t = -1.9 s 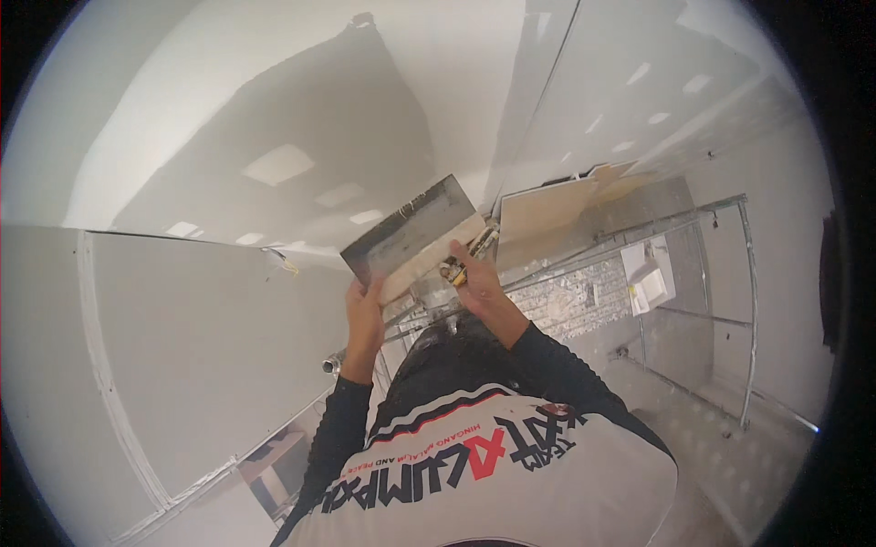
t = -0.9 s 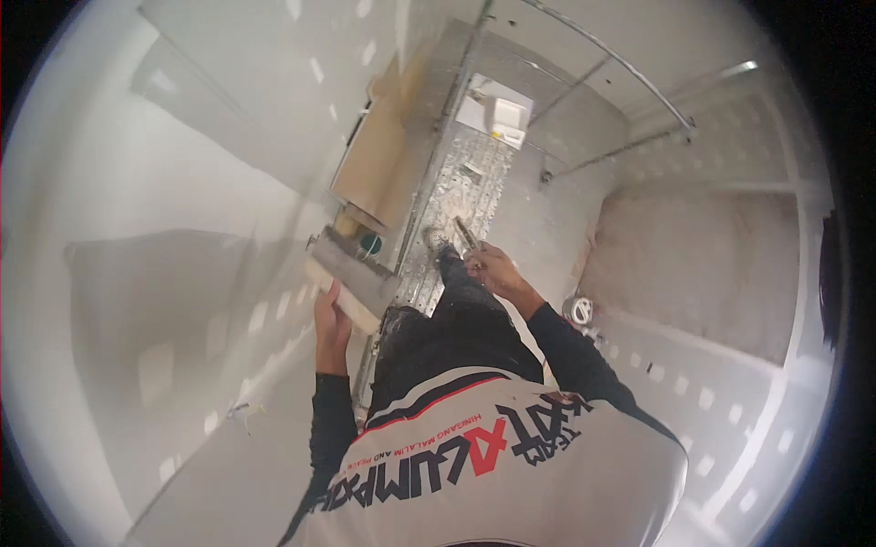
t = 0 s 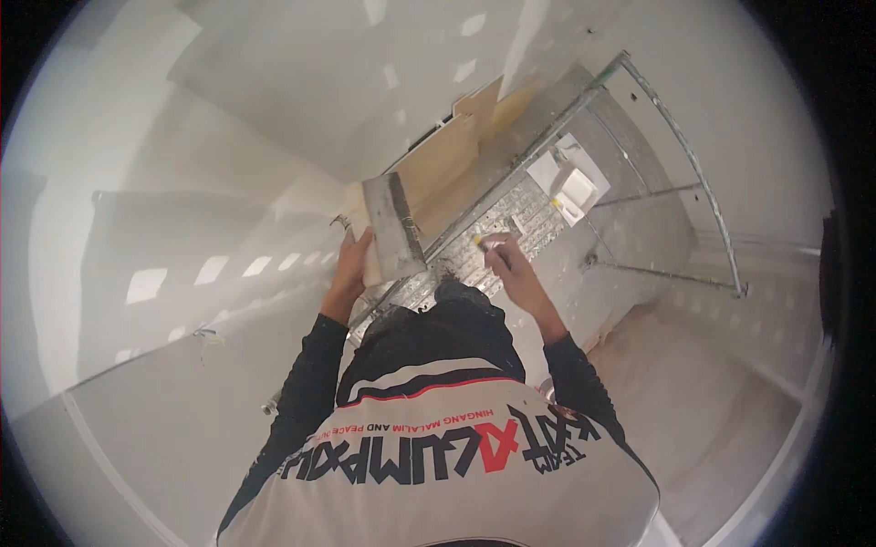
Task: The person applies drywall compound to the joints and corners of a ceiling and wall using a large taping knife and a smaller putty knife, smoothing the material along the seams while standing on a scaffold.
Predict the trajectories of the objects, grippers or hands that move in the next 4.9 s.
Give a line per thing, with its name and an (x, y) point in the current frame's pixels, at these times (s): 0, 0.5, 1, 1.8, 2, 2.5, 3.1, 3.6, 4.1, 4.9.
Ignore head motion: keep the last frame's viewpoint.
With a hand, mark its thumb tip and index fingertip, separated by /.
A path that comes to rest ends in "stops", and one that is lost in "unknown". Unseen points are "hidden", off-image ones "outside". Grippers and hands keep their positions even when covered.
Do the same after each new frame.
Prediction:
wide taping knife with wooden handle: (385, 227) (307, 325) (293, 400) (307, 420) (293, 407) (283, 399) (280, 402) (278, 395) stops
small putty knife with yellow and black handle: (482, 243) (367, 257) (290, 352) (280, 388) (277, 382) (277, 382) (280, 384) (266, 374) (269, 385) (259, 381)
left hand: (370, 225)/(372, 219) (299, 333)/(301, 335) (285, 416)/(291, 411) (304, 436)/(315, 432) (289, 421)/(296, 425) (279, 409)/(275, 420) (281, 412)/(276, 424) (279, 405)/(273, 413) (278, 406)/(274, 412) (280, 399)/(269, 406)
right hand: (488, 253)/(488, 238) (390, 267)/(372, 252) (294, 351)/(281, 347) (280, 383)/(271, 385) (277, 377)/(269, 381) (275, 382)/(271, 378) (277, 384)/(274, 380) (262, 371)/(260, 366) (265, 384)/(262, 381) (256, 382)/(254, 378)

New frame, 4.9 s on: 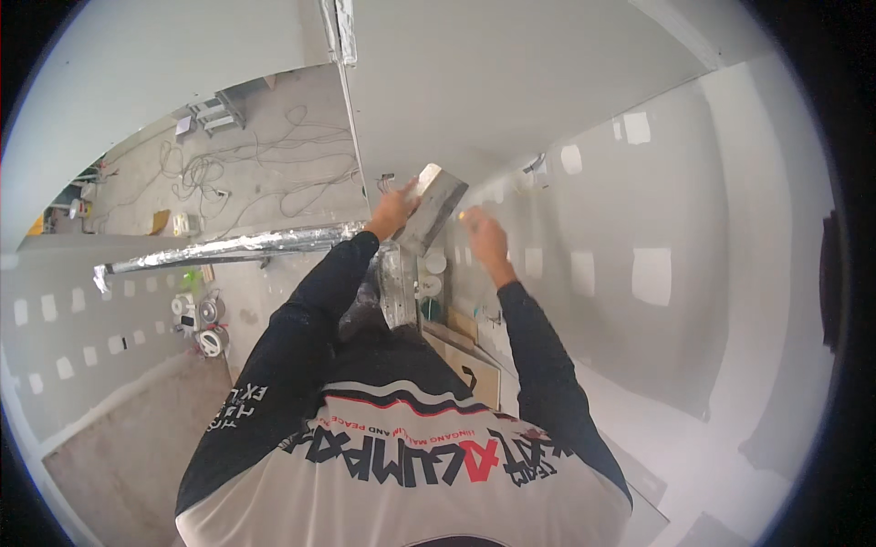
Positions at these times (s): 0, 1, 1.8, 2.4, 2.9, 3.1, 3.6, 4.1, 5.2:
wide taping knife with wooden handle: (428, 206) (423, 218) (421, 215) (429, 212) (434, 207) (433, 210) (431, 203) (439, 187) (436, 187)
small putty knife with yellow and black handle: (463, 216) (494, 258) (453, 243) (446, 269) (443, 260) (439, 264) (446, 251) (439, 251) (438, 239)
left hand: (419, 200)/(420, 176) (402, 213)/(421, 204) (412, 231)/(405, 223) (412, 205)/(403, 188) (417, 197)/(413, 182) (414, 195)/(411, 182) (412, 194)/(409, 186) (416, 183)/(406, 176) (419, 182)/(412, 170)
right hand: (465, 215)/(469, 210) (497, 254)/(489, 259) (440, 252)/(453, 242) (453, 278)/(452, 259) (446, 264)/(448, 251) (444, 266)/(447, 255) (450, 256)/(453, 245) (445, 255)/(446, 241) (447, 237)/(451, 226)

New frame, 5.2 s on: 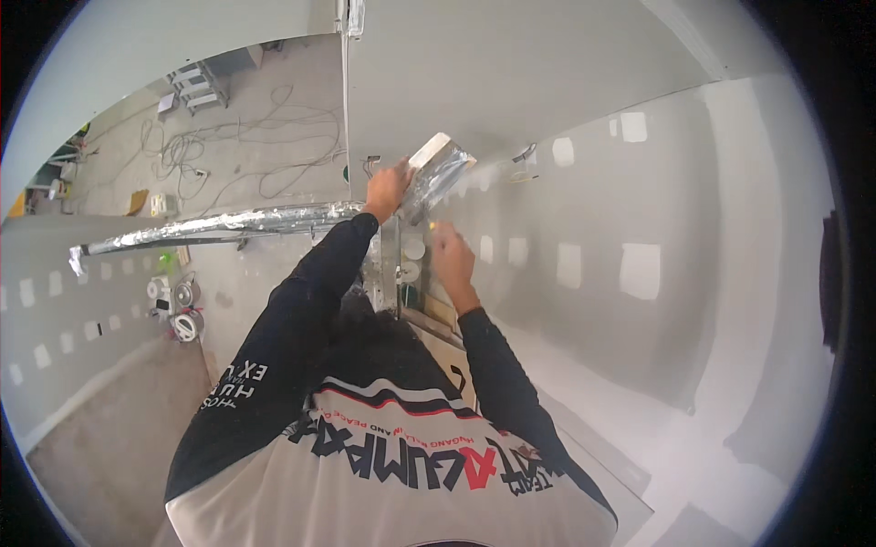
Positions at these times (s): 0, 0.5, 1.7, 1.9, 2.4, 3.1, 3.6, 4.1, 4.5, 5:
small putty knife with yellow and black handle: (433, 226) (448, 231) (450, 210) (433, 220) (428, 220) (423, 221) (426, 223) (429, 221) (425, 228) (489, 233)
left hand: (417, 167)/(410, 155) (417, 169)/(411, 156) (419, 168)/(413, 154) (417, 170)/(412, 158) (416, 169)/(414, 158) (415, 172)/(412, 167) (415, 171)/(412, 164) (415, 171)/(413, 163) (416, 174)/(413, 165) (406, 179)/(397, 175)
right hand: (442, 224)/(447, 214) (451, 233)/(454, 223) (445, 221)/(451, 214) (442, 218)/(447, 212) (437, 218)/(442, 209) (436, 220)/(442, 208) (435, 223)/(441, 213) (430, 227)/(434, 216) (433, 225)/(439, 216) (475, 237)/(482, 226)

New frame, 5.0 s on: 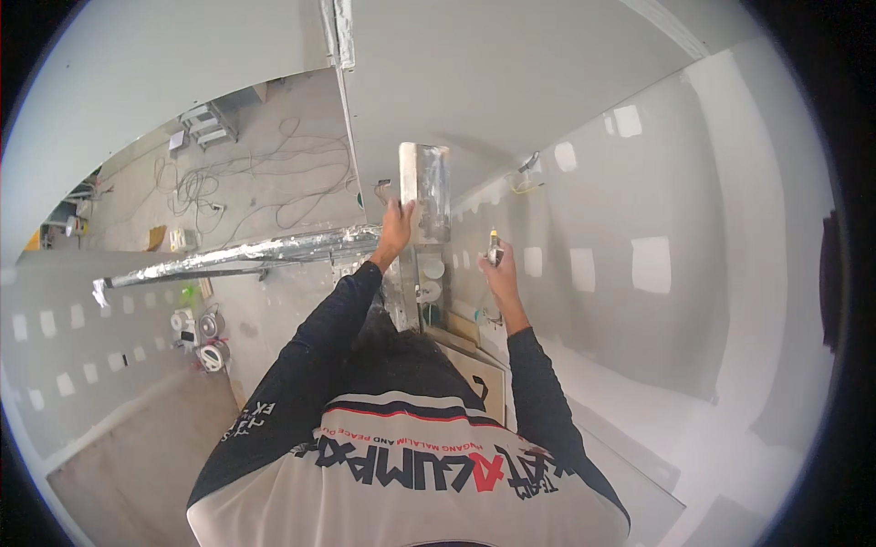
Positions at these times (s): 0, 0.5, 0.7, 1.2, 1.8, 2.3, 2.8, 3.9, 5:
wide taping knife with wooden handle: (424, 190) (418, 202) (410, 199) (417, 198) (419, 198) (414, 197) (427, 200) (435, 204) (419, 220)
small putty knife with yellow and black handle: (494, 242) (460, 251) (438, 247) (448, 246) (452, 236) (443, 232) (453, 253) (440, 248) (469, 223)
left hand: (409, 200)/(401, 197) (417, 210)/(405, 198) (415, 202)/(400, 193) (417, 190)/(409, 192) (417, 192)/(408, 198) (414, 189)/(406, 193) (417, 189)/(404, 166) (424, 191)/(420, 170) (413, 204)/(414, 180)
right hand: (481, 248)/(487, 237) (460, 265)/(465, 253) (444, 256)/(449, 246) (446, 249)/(450, 245) (450, 243)/(453, 240) (449, 237)/(453, 234) (457, 259)/(461, 245) (442, 245)/(446, 239) (470, 224)/(475, 221)

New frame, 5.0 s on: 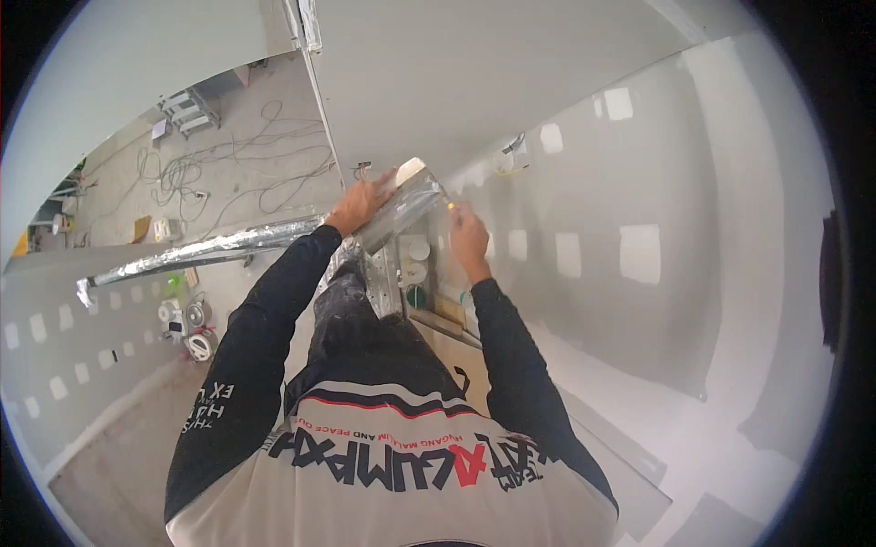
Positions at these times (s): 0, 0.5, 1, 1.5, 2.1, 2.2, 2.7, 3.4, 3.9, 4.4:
wide taping knife with wooden handle: (397, 204) (399, 207) (402, 207) (398, 210) (394, 217) (397, 218) (398, 222) (404, 224) (397, 239) (399, 245)
small putty knife with yellow and black handle: (450, 206) (462, 202) (417, 232) (439, 207) (475, 225) (475, 226) (417, 213) (433, 200) (458, 199) (421, 226)
left hand: (391, 188)/(391, 163) (388, 195)/(391, 170) (391, 193)/(390, 166) (394, 197)/(390, 169) (383, 206)/(372, 196) (385, 205)/(374, 196) (397, 202)/(379, 195) (402, 201)/(388, 195) (395, 220)/(378, 210) (397, 211)/(389, 210)
right hand: (452, 207)/(457, 204) (459, 204)/(463, 202) (427, 229)/(430, 223) (440, 206)/(446, 204) (473, 237)/(469, 231) (472, 240)/(469, 234) (426, 223)/(425, 205) (431, 209)/(432, 196) (457, 206)/(462, 195) (424, 230)/(430, 222)

